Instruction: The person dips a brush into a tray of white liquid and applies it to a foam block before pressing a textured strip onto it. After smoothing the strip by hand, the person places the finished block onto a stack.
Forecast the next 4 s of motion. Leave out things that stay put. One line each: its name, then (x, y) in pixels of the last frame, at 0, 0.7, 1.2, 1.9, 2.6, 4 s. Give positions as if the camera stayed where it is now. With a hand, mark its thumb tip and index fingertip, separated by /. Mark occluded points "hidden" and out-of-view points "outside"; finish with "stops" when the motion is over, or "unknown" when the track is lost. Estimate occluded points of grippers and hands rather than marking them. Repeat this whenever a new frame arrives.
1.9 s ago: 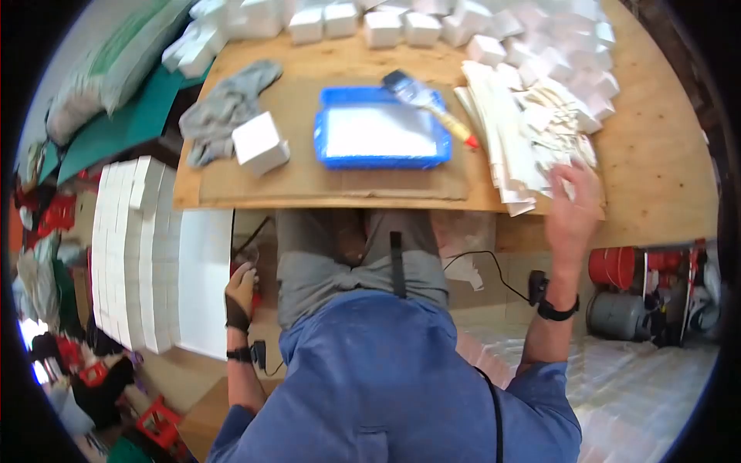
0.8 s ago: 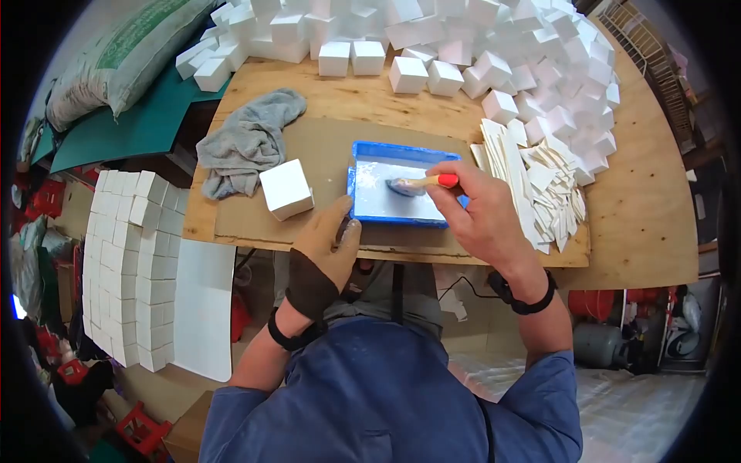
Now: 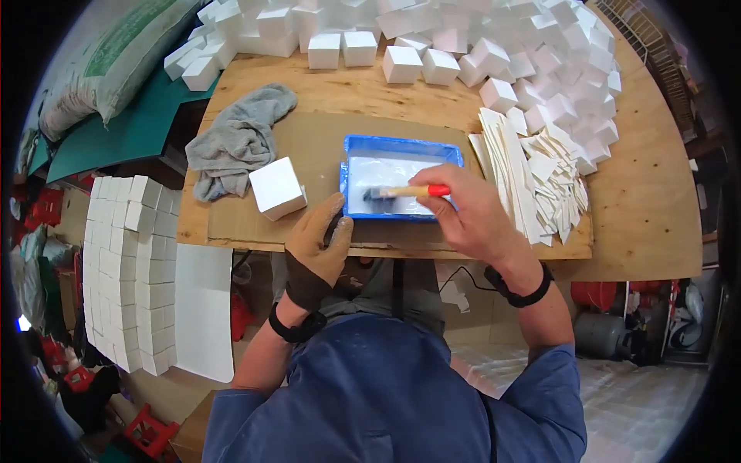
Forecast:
paintbrush with red-tipped wooden handle: (405, 192) (398, 157) (463, 193) (379, 188) (415, 187) (452, 173)
right hand: (429, 202)/(423, 184) (421, 163)/(414, 148) (472, 191)/(473, 185) (397, 193)/(389, 181) (425, 178)/(422, 170) (465, 169)/(470, 164)

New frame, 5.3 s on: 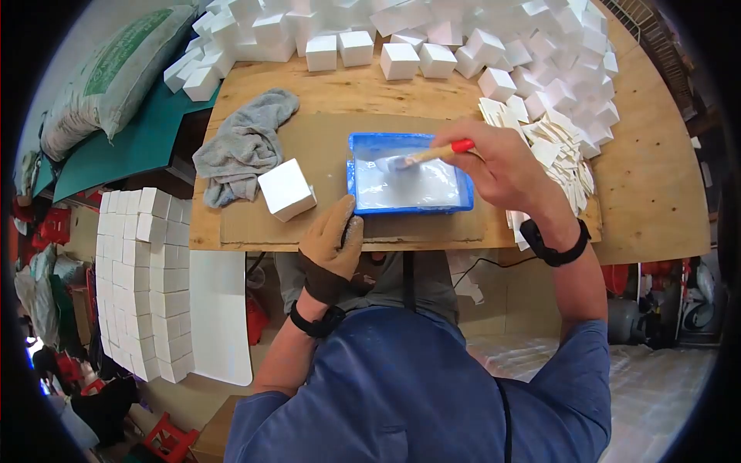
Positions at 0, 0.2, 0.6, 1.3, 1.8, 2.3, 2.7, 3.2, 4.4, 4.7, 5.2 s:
paintbrush with red-tipped wooden handle: (426, 155) (406, 150) (394, 146) (404, 141) (456, 148) (463, 181) (420, 156) (421, 180) (419, 180) (464, 174) (443, 164)
right hand: (445, 162)/(436, 147) (430, 156)/(421, 141) (414, 156)/(409, 140) (434, 140)/(422, 127) (471, 147)/(469, 137) (475, 166)/(473, 169) (431, 149)/(432, 146) (444, 176)/(435, 167) (428, 175)/(422, 166) (480, 168)/(475, 159) (459, 165)/(455, 155)

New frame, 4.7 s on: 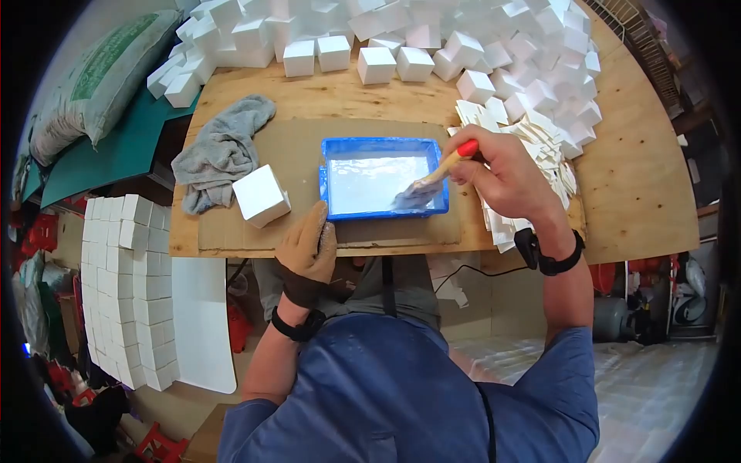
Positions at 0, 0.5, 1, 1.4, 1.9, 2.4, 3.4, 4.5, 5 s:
paintbrush with red-tipped wooden handle: (435, 176) (414, 167) (416, 178) (413, 162) (423, 153) (390, 153) (394, 164) (415, 172) (397, 169)
right hand: (452, 169)/(446, 161) (431, 168)/(426, 157) (430, 177)/(428, 163) (424, 161)/(422, 148) (434, 150)/(434, 142) (404, 145)/(403, 139) (414, 161)/(407, 152) (433, 157)/(429, 156) (417, 168)/(408, 156)

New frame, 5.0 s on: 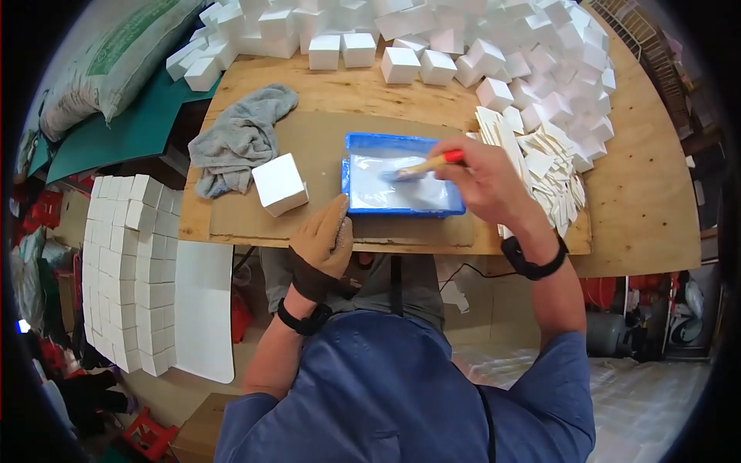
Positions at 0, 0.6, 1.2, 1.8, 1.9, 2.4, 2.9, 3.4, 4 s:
paintbrush with red-tipped wooden handle: (421, 168) (410, 179) (454, 184) (412, 169) (431, 176) (391, 149) (434, 147) (462, 183) (378, 157)
right hand: (441, 168)/(433, 156) (430, 184)/(422, 170) (471, 181)/(465, 170) (435, 169)/(426, 156) (445, 177)/(436, 164) (416, 152)/(405, 138) (450, 149)/(445, 136) (475, 169)/(474, 170) (401, 157)/(400, 146)

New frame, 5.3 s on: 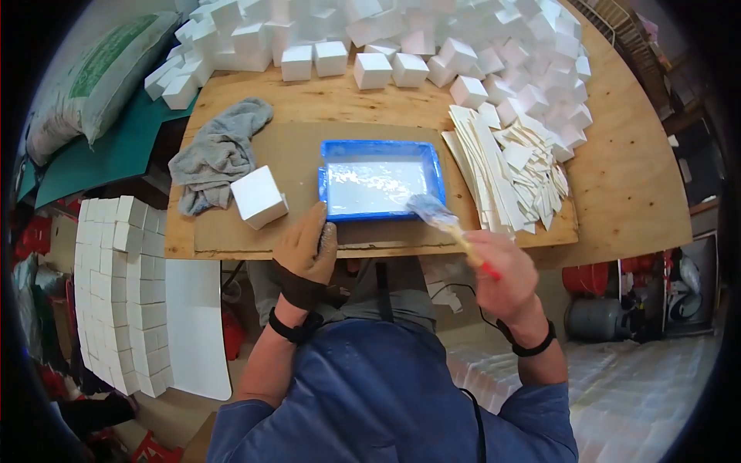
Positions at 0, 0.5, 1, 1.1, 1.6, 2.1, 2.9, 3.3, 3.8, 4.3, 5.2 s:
paintbrush with red-tipped wooden handle: (454, 233) (459, 165) (480, 157) (479, 152) (469, 188) (472, 153) (470, 155) (487, 159) (437, 153) (416, 166) (395, 166)
right hand: (474, 253)/(477, 243) (486, 146)/(482, 149) (511, 135)/(505, 137) (509, 136)/(501, 135) (498, 191)/(491, 180) (505, 130)/(497, 128) (504, 129)/(496, 139) (518, 131)/(513, 144) (447, 150)/(447, 137) (427, 166)/(425, 153) (407, 151)/(409, 154)

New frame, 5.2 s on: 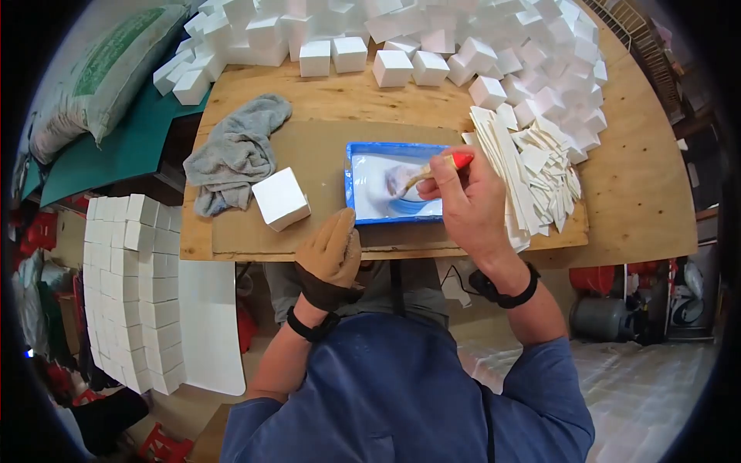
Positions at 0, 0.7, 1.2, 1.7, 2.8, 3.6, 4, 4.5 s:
paintbrush with red-tipped wooden handle: (424, 174) (448, 178) (419, 182) (404, 160) (420, 158) (457, 196) (464, 199) (492, 170)
left hand: (352, 233)/(351, 212) (346, 234)/(346, 214) (345, 236)/(345, 214) (346, 235)/(346, 214) (348, 236)/(348, 213) (346, 238)/(344, 216) (290, 238)/(268, 217) (380, 227)/(366, 197)
right hand: (436, 160)/(438, 161) (444, 173)/(453, 165) (414, 179)/(421, 167) (405, 158)/(408, 142) (441, 170)/(432, 156) (473, 193)/(471, 185) (485, 216)/(484, 204) (522, 156)/(513, 156)

